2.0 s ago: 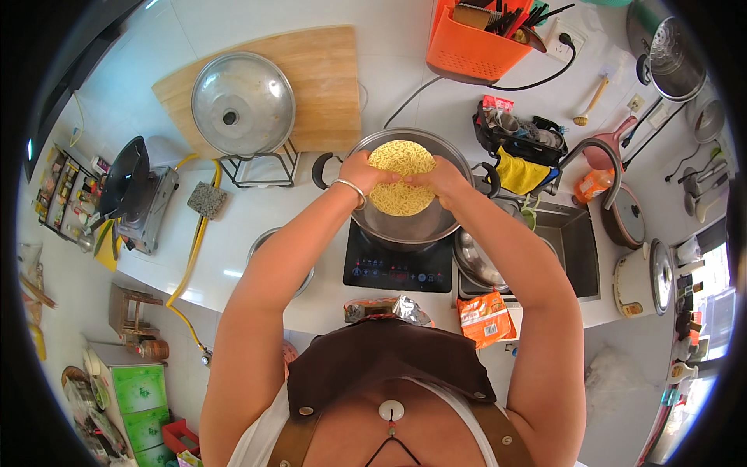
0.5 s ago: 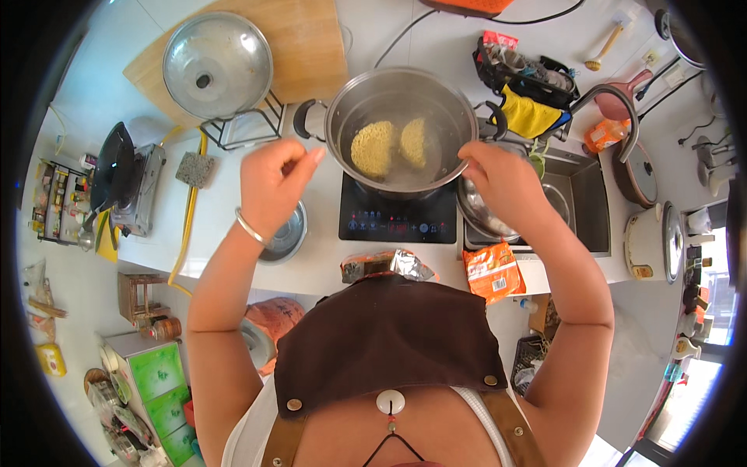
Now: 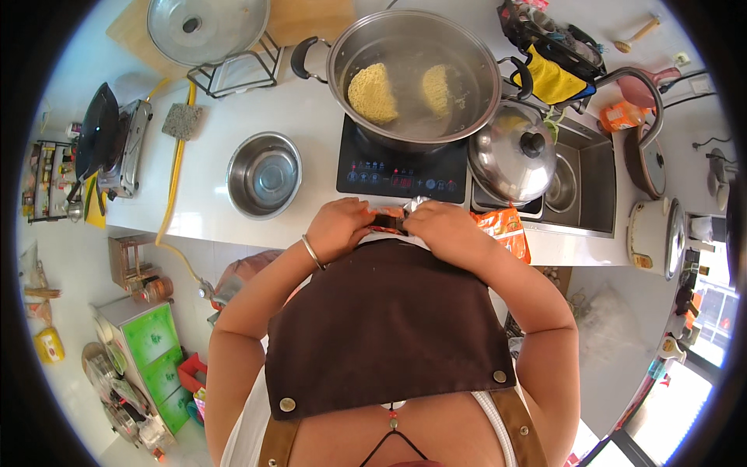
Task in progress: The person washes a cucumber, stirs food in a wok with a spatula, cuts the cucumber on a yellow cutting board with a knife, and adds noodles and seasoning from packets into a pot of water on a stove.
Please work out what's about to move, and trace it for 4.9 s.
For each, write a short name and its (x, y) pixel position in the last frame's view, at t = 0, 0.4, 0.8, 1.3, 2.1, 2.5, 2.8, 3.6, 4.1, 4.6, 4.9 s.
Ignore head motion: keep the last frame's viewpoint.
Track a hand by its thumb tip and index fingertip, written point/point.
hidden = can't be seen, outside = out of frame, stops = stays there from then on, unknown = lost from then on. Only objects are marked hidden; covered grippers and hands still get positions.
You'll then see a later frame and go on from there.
orange instant noodle bag: (390, 216) (384, 212) (394, 212) (361, 219) (348, 247) (354, 218) (345, 213) (345, 230) stops
silver foil seasoning sachet: hidden hidden hidden hidden (377, 202) (408, 174) (403, 174) (333, 181) (352, 179) (379, 161) (397, 119)
clear brown sauce sachet: hidden hidden hidden hidden hidden hidden (406, 208) (408, 199) (402, 226) stops
left hand: (367, 234)/(371, 215) (370, 242)/(377, 207) (358, 232)/(374, 205) (331, 217)/(346, 206) (291, 223)/(354, 202) (311, 206)/(342, 192) (305, 208)/(325, 206) (330, 190)/(329, 184) (348, 187)/(348, 177) (387, 168)/(388, 150) (391, 102)/(390, 99)
right hand: (422, 233)/(411, 227) (395, 239)/(384, 233) (383, 238)/(378, 226) (372, 231)/(369, 228) (397, 214)/(390, 195) (430, 185)/(419, 179) (421, 180)/(415, 182) (418, 195)/(410, 186) (410, 222)/(408, 212) (407, 156)/(405, 153) (410, 104)/(416, 103)

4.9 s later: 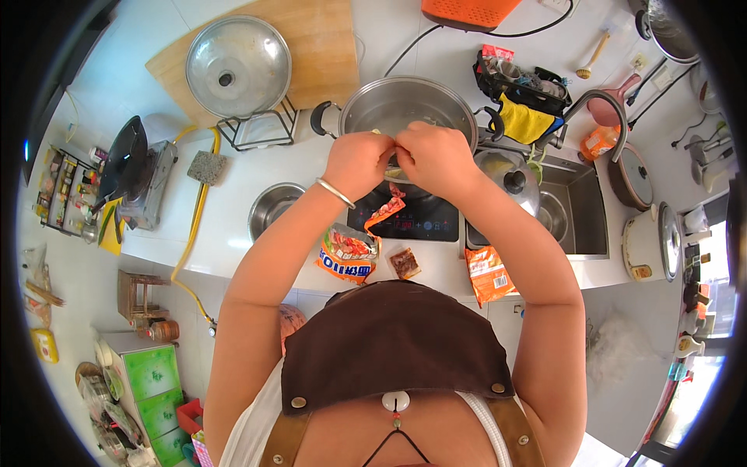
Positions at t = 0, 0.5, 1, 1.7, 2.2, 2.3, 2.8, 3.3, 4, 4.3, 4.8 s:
silver foil seasoning sachet: (393, 163) (404, 140) (405, 120) (403, 119) (412, 123) (411, 129) (363, 215) (336, 243) hidden hidden hidden
left hand: (388, 151)/(388, 149) (393, 126)/(395, 128) (389, 106)/(391, 112) (388, 105)/(390, 110) (370, 101)/(366, 107) (355, 118)/(354, 121) (334, 252)/(335, 227) (339, 271)/(337, 259) (347, 240)/(345, 225) (408, 264)/(411, 251) (491, 262)/(499, 254)
right hand: (402, 150)/(407, 150) (430, 111)/(427, 115) (445, 103)/(442, 104) (420, 119)/(417, 111) (429, 111)/(425, 111) (432, 115)/(428, 114) (387, 208)/(386, 205) (349, 244)/(351, 239) (501, 273)/(523, 261) (518, 285)/(517, 285) (497, 271)/(494, 267)

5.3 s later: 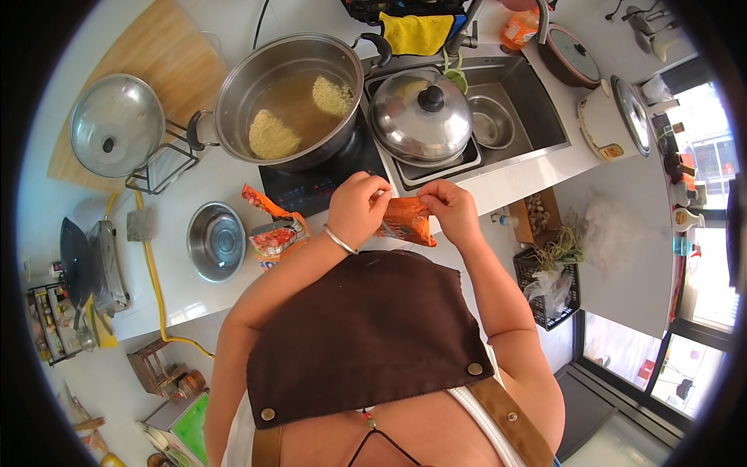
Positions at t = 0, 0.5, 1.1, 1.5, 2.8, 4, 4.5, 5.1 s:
round instant noodle block: hidden hidden hidden hidden hidden (295, 230) (321, 223) (332, 227)
orange instant noodle bag: (405, 219) (408, 215) (402, 229) (422, 213) (283, 321) (291, 248) (301, 241) (306, 242)
left hand: (389, 200)/(390, 193) (409, 209)/(404, 210) (414, 226)/(407, 223) (410, 207)/(408, 207) (306, 441)/(305, 443) (242, 236)/(253, 239) (274, 226)/(282, 231) (289, 224)/(296, 229)
right hand: (424, 197)/(420, 194) (419, 207)/(421, 204) (418, 215)/(416, 222) (413, 225)/(423, 194) (344, 382)/(319, 347) (431, 203)/(430, 193) (357, 221)/(352, 209) (349, 233)/(346, 214)

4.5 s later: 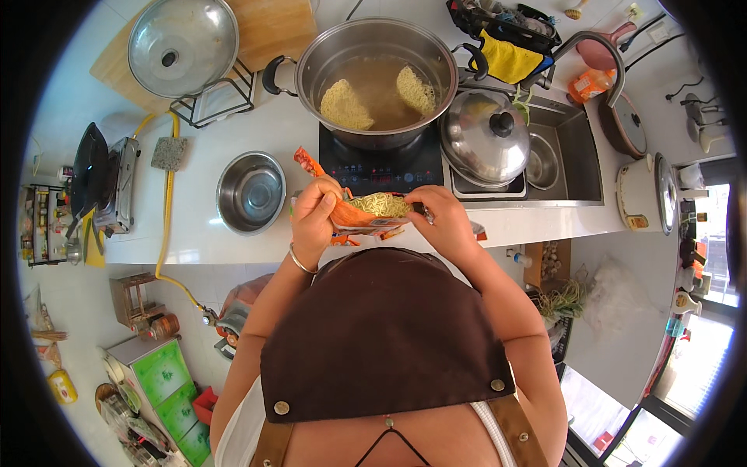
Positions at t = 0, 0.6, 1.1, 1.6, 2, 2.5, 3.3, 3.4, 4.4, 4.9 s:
round instant noodle block: (379, 205) (384, 213) (374, 210) (374, 213) (379, 215) (385, 192) (362, 88) (360, 81) (370, 67) (383, 75)
orange instant noodle bag: (364, 216) (361, 220) (345, 211) (342, 217) (336, 219) (367, 217) (378, 200) stops
left hand: (333, 193)/(337, 201) (344, 197)/(347, 204) (362, 223)/(356, 174) (360, 232)/(347, 176) (351, 237)/(334, 179) (346, 225)/(343, 195) (299, 99)/(323, 98) (305, 82)/(330, 81) (362, 64)/(348, 54) (363, 68)/(344, 61)
right hand: (412, 215)/(411, 201) (397, 224)/(398, 205) (389, 222)/(392, 202) (389, 219)/(383, 202) (392, 220)/(387, 197) (394, 193)/(395, 174) (398, 117)/(381, 85) (392, 114)/(373, 84) (372, 70)/(397, 54) (385, 73)/(403, 64)

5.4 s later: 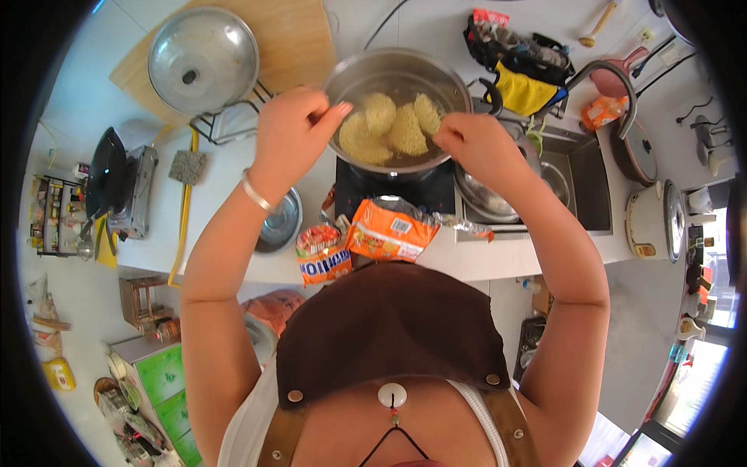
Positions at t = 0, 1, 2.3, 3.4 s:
orange instant noodle bag: (391, 231) (383, 237) (366, 240) (353, 71)
left hand: (346, 116)/(318, 127) (360, 265)/(363, 260) (349, 264)/(340, 237) (343, 59)/(322, 71)
right hand: (436, 140)/(446, 145) (389, 252)/(386, 249) (398, 248)/(396, 240) (504, 208)/(506, 192)

